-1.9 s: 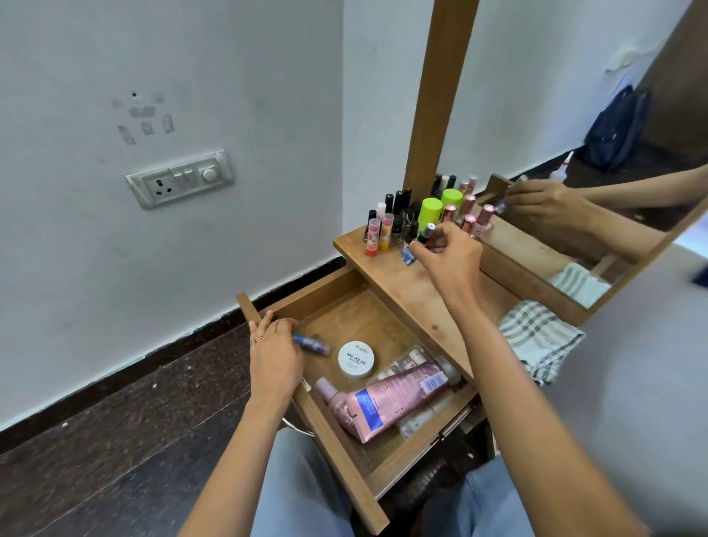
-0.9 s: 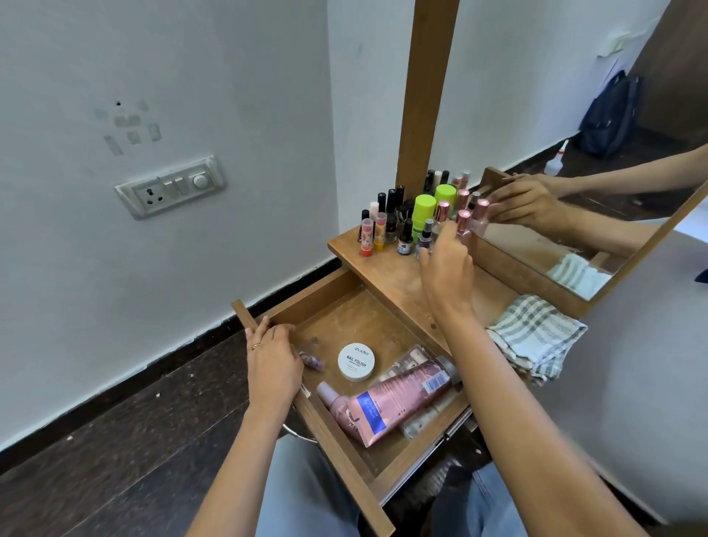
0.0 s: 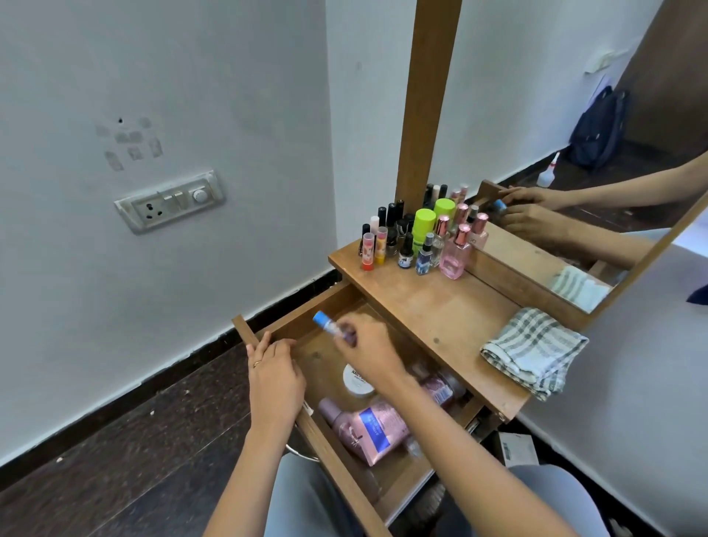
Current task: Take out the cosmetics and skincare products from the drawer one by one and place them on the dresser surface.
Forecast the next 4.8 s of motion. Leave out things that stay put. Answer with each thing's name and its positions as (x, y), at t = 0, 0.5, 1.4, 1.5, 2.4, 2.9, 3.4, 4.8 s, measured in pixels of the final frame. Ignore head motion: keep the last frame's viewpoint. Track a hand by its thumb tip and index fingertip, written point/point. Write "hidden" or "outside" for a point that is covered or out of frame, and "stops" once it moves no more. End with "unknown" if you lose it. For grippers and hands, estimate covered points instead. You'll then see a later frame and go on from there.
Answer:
blue lip balm tube: (333, 328) (388, 247) (394, 255) stops
round white jar: (356, 380) (356, 380) (356, 380) (356, 380) (360, 334) (466, 295) stops
slim pink bottle: (340, 422) (340, 422) (340, 422) (340, 422) (340, 422) (340, 422) (340, 422) (339, 364)
right hand: (339, 337)/(336, 328) (395, 234)/(394, 226) (401, 242)/(397, 228) (403, 237)/(400, 221) (352, 350)/(371, 310) (454, 301)/(485, 283) (388, 341)/(387, 325) (331, 343)/(344, 332)

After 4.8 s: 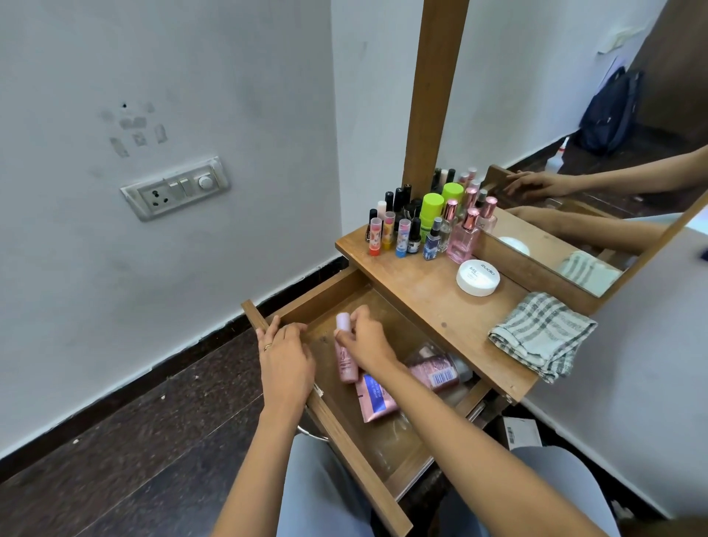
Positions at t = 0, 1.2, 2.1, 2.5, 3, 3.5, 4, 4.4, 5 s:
slim pink bottle: (346, 349) (351, 206) (357, 225) (358, 227) (357, 218) stops
pink Vaseline lotion tube: (415, 384) (415, 384) (415, 384) (415, 384) (398, 383) (403, 379) (405, 262) (415, 225) (411, 222)
right hand: (338, 328)/(352, 318) (349, 200)/(345, 181) (354, 221)/(351, 198) (354, 219)/(354, 192) (383, 376)/(367, 347) (398, 393)/(384, 351) (388, 259)/(397, 250) (402, 222)/(412, 206) (389, 239)/(413, 213)

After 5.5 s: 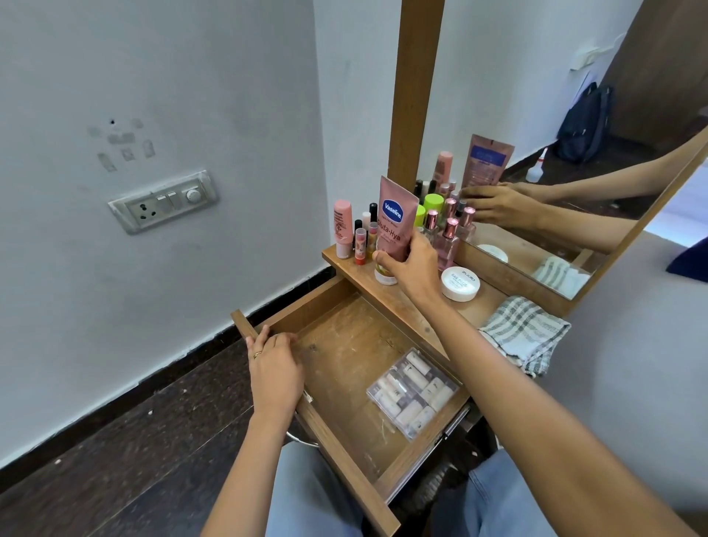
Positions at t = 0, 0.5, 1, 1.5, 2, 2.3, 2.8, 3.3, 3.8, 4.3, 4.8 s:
round white jar: (459, 283) (459, 283) (459, 283) (459, 283) (459, 283) (459, 283) (468, 269) (456, 271) (440, 283) (426, 300) (441, 293)
clear plastic box of artificial nails: (412, 392) (396, 388) (403, 389) (370, 382) (399, 320) (409, 318) (419, 313) (419, 313) (419, 313) (422, 310) (441, 303)
right hand: (375, 252)/(396, 228) (367, 393)/(392, 352) (392, 434)/(412, 351) (347, 419)/(380, 342) (379, 359)/(410, 284) (391, 355)/(421, 291) (411, 293)/(452, 273) (441, 271)/(473, 277) (422, 287)/(459, 300) (385, 328)/(425, 282) (419, 310)/(440, 283)

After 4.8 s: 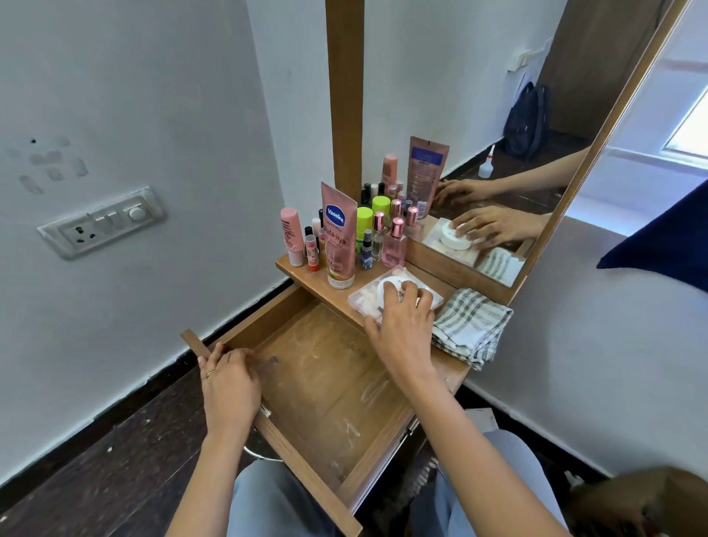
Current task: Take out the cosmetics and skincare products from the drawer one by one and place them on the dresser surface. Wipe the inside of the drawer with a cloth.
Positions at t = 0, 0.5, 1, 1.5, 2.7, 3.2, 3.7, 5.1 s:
checked cloth: (471, 327) (481, 324) (469, 322) (349, 374) (303, 340) (305, 337) (273, 365) (291, 407)
left hand: (241, 366)/(250, 353) (241, 370)/(251, 356) (274, 375)/(268, 360) (256, 386)/(253, 368) (230, 378)/(225, 356) (236, 374)/(233, 355) stops
right hand: (372, 311)/(391, 283) (425, 324)/(440, 295) (461, 356)/(461, 339) (356, 398)/(355, 376) (290, 367)/(292, 324) (300, 358)/(302, 321) (270, 393)/(261, 361) (291, 419)/(269, 394)

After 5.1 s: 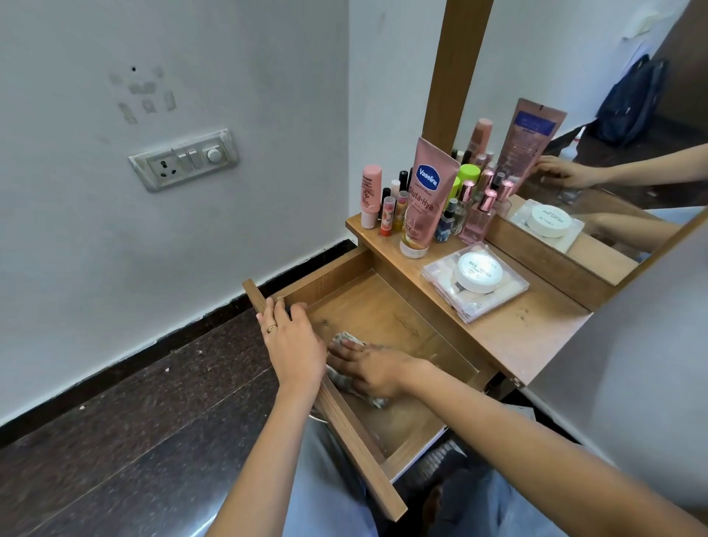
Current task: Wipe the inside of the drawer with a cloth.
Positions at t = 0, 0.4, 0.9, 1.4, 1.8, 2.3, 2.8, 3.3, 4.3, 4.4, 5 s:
checked cloth: (353, 367) (340, 308) (396, 321) (413, 383) (411, 396) (406, 399) (372, 406) (343, 363) (329, 320) (331, 330) (361, 384)
right hand: (345, 378)/(326, 350) (333, 318)/(329, 292) (385, 333)/(392, 299) (397, 412)/(403, 357) (395, 404)/(403, 386) (393, 402)/(391, 378) (377, 407)/(362, 388) (338, 367)/(329, 350) (324, 353)/(302, 314) (328, 358)/(308, 326) (356, 399)/(341, 373)

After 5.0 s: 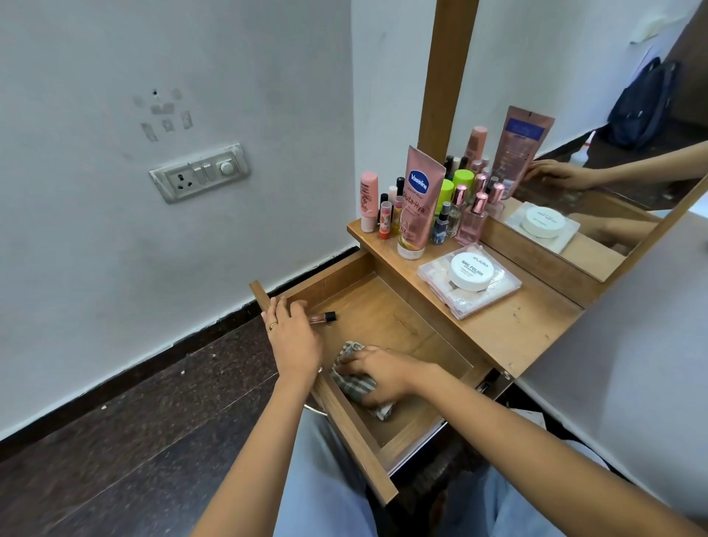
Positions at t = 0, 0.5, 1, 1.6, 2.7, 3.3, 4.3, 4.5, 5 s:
checked cloth: (358, 379) (367, 377) (367, 377) (367, 377) (367, 377) (367, 377) (337, 354) (360, 382) (383, 411)
small black-capped lip gloss: (322, 318) (321, 317) (338, 307) (467, 225) (462, 228) (457, 240) stops
right hand: (355, 395)/(342, 370) (339, 323)/(330, 313) (336, 310)/(341, 311) (463, 224)/(473, 217) (465, 227)/(471, 213) (456, 211)/(466, 204) (320, 359)/(313, 342) (359, 399)/(339, 380) (386, 429)/(367, 424)

